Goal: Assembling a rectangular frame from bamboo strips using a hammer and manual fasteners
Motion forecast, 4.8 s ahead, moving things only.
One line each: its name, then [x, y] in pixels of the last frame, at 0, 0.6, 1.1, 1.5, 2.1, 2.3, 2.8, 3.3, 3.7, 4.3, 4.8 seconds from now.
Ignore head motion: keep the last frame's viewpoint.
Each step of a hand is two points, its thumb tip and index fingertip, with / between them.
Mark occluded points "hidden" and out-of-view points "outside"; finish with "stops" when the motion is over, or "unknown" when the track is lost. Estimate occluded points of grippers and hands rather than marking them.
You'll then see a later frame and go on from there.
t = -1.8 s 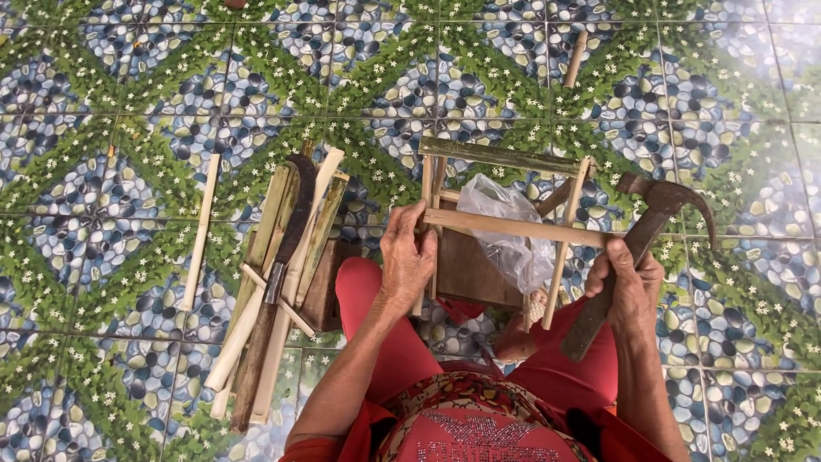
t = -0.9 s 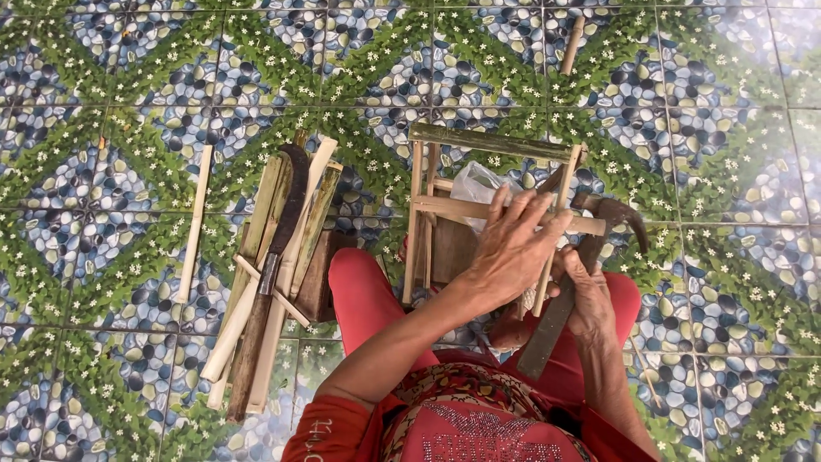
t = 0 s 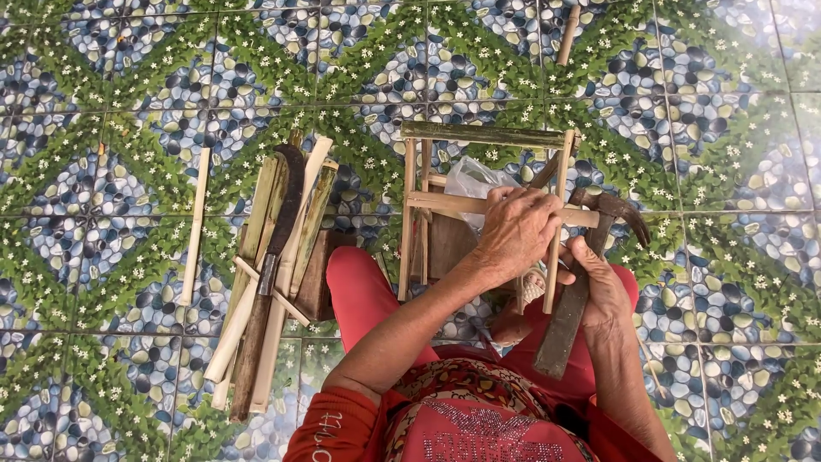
claw hammer with dark handle: [588, 263] [585, 267] [593, 264] [598, 260] [601, 254] [602, 255] [613, 266] [561, 327] [505, 298] [501, 279] [493, 287]
rectangular bamboo frame: [485, 208] [488, 206] [491, 207] [492, 208] [493, 208] [493, 208] [494, 214] [496, 211] [481, 197] [415, 170] [399, 154]
left hand: [556, 218]/[555, 215] [556, 212]/[553, 223] [555, 211]/[558, 222] [555, 213]/[558, 221] [567, 219]/[557, 227] [581, 218]/[562, 218] [585, 222]/[565, 217] [582, 218]/[561, 195] [578, 192]/[567, 183] [461, 150]/[466, 126] [387, 110]/[387, 70]
right hand: [573, 240]/[569, 248] [573, 241]/[572, 251] [581, 239]/[572, 246] [592, 230]/[583, 240] [599, 214]/[585, 233] [599, 215]/[585, 235] [603, 235]/[593, 253] [559, 360]/[572, 342] [488, 302]/[500, 280] [483, 280]/[498, 259] [520, 222]/[499, 226]

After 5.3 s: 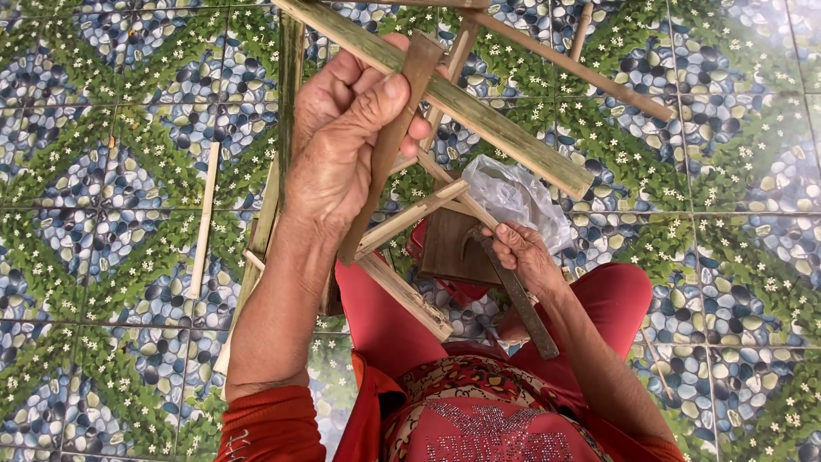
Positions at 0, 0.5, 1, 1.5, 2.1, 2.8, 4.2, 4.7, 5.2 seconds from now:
rectangular bamboo frame: [430, 144] [440, 161] [455, 153] [501, 190] [517, 206] [528, 206] [531, 197] [539, 191] [535, 186]
left hand: [406, 87]/[397, 67] [477, 165]/[474, 113] [556, 251]/[545, 202] [558, 268]/[581, 245] [568, 283]/[582, 261] [585, 282]/[594, 261] [426, 182]/[434, 189] [451, 183]/[455, 188] [449, 173]/[449, 176]
right hand: [499, 227]/[484, 234] [551, 221]/[521, 199] [633, 223]/[619, 221] [635, 214]/[602, 207] [594, 240]/[588, 202] [608, 239]/[608, 193] [606, 220]/[602, 188] [615, 225]/[614, 178] [615, 224]/[608, 176]

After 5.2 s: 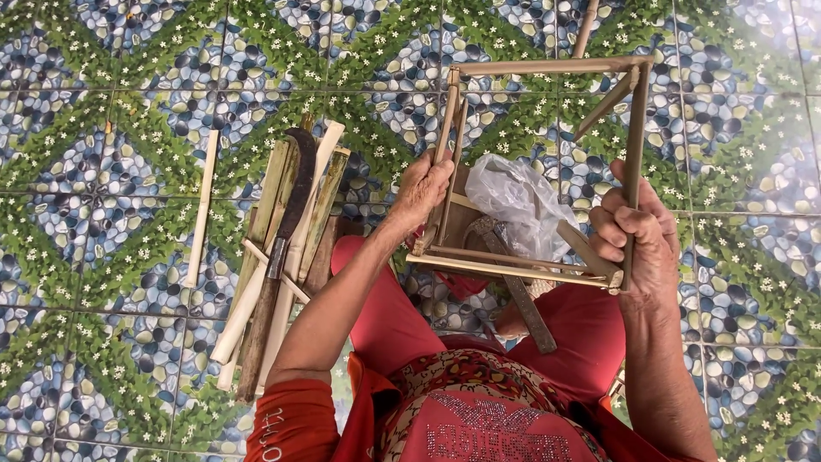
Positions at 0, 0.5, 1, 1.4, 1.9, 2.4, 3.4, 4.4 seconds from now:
rectangular bamboo frame: [536, 177] [537, 175] [528, 176] [527, 191] [514, 196] [513, 197] [516, 193] [504, 197]
left hand: [449, 164]/[449, 167] [454, 214]/[439, 190] [429, 190]/[427, 192] [434, 201]/[436, 205] [433, 197]/[438, 203] [432, 207]/[429, 217] [442, 196]/[436, 202] [421, 212]/[428, 214]
right hand: [616, 215]/[610, 168] [617, 208]/[612, 163] [616, 212]/[607, 165] [620, 214]/[608, 178] [590, 219]/[580, 192] [595, 220]/[582, 188] [601, 221]/[608, 197] [583, 254]/[585, 205]

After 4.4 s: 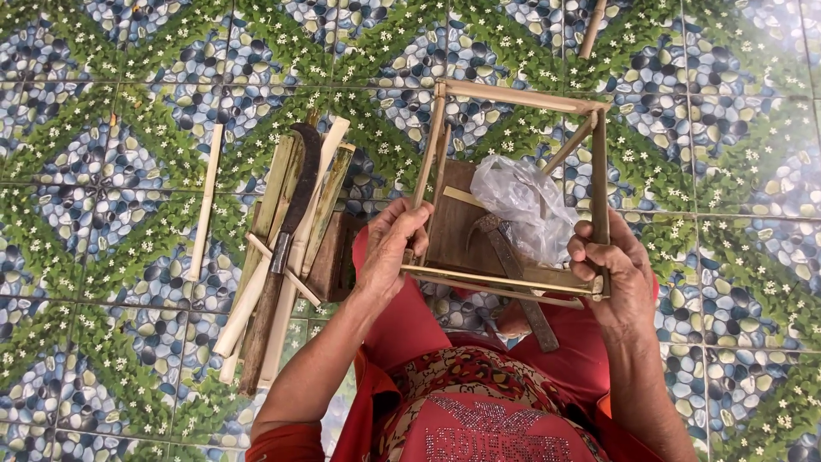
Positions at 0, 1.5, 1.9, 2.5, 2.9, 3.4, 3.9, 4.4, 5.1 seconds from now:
left hand: [427, 208]/[433, 211] [433, 218]/[433, 216] [434, 218]/[436, 213] [437, 218]/[441, 211] [434, 216]/[442, 211] [439, 213]/[448, 210] [445, 217]/[452, 215] [442, 218]/[449, 217] [439, 224]/[447, 222]
right hand: [588, 253]/[590, 205] [614, 242]/[615, 218] [543, 274]/[550, 243] [489, 279]/[492, 271] [493, 274]/[495, 271] [497, 277]/[500, 272] [497, 279]/[500, 276] stops

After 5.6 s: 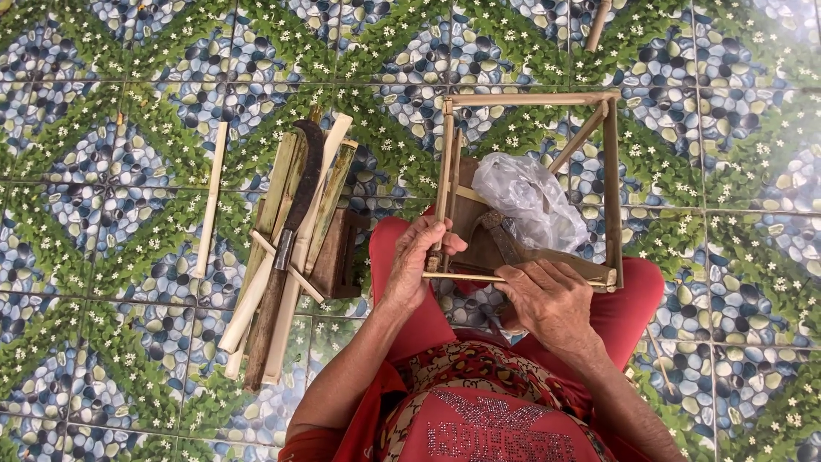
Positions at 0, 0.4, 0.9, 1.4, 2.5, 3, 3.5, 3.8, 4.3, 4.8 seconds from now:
rectangular bamboo frame: [526, 191] [530, 189] [530, 187] [533, 186] [533, 186] [555, 176] [585, 126] [493, 161] [375, 240] [402, 249]
left hand: [440, 224]/[450, 224] [444, 223]/[442, 192] [423, 230]/[445, 211] [430, 243]/[456, 216] [439, 228]/[466, 222] [464, 201]/[489, 187] [502, 107]/[539, 101] [485, 35]/[528, 73] [461, 105]/[456, 150] [483, 173]/[477, 188]
right hand: [500, 281]/[502, 278] [500, 276]/[505, 274] [499, 274]/[505, 270] [507, 275]/[510, 271] [512, 275]/[516, 272] [541, 253]/[548, 248] [574, 216]/[598, 197] [505, 240]/[518, 222] [419, 240]/[424, 233] [439, 232]/[441, 233]

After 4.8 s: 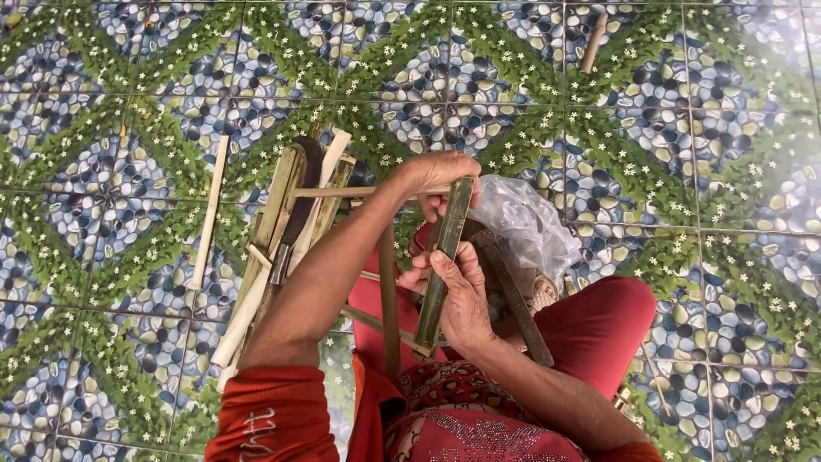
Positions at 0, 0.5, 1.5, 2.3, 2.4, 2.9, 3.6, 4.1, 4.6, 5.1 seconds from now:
claw hammer with dark handle: [511, 290] [511, 290] [543, 298] [526, 247] [523, 249] [521, 254] [533, 245] [541, 248] [531, 249] [502, 235]
rectangular bamboo frame: [398, 267] [406, 262] [405, 257] [411, 263] stops
left hand: [479, 194]/[473, 208] [483, 189]/[480, 205] [474, 167]/[475, 201] [491, 162]/[476, 205] [488, 172]/[477, 200] [480, 176]/[466, 199] [432, 196]/[439, 184] [438, 191]/[447, 190] [442, 192]/[443, 188] [437, 206]/[441, 181]
right hand: [435, 252]/[436, 252] [459, 242]/[450, 237] [528, 338]/[528, 324] [513, 285]/[514, 278] [513, 284]/[511, 278] [512, 285]/[512, 283] [523, 282]/[520, 272] [528, 286]/[532, 281] [520, 292]/[525, 278] [463, 263]/[480, 252]

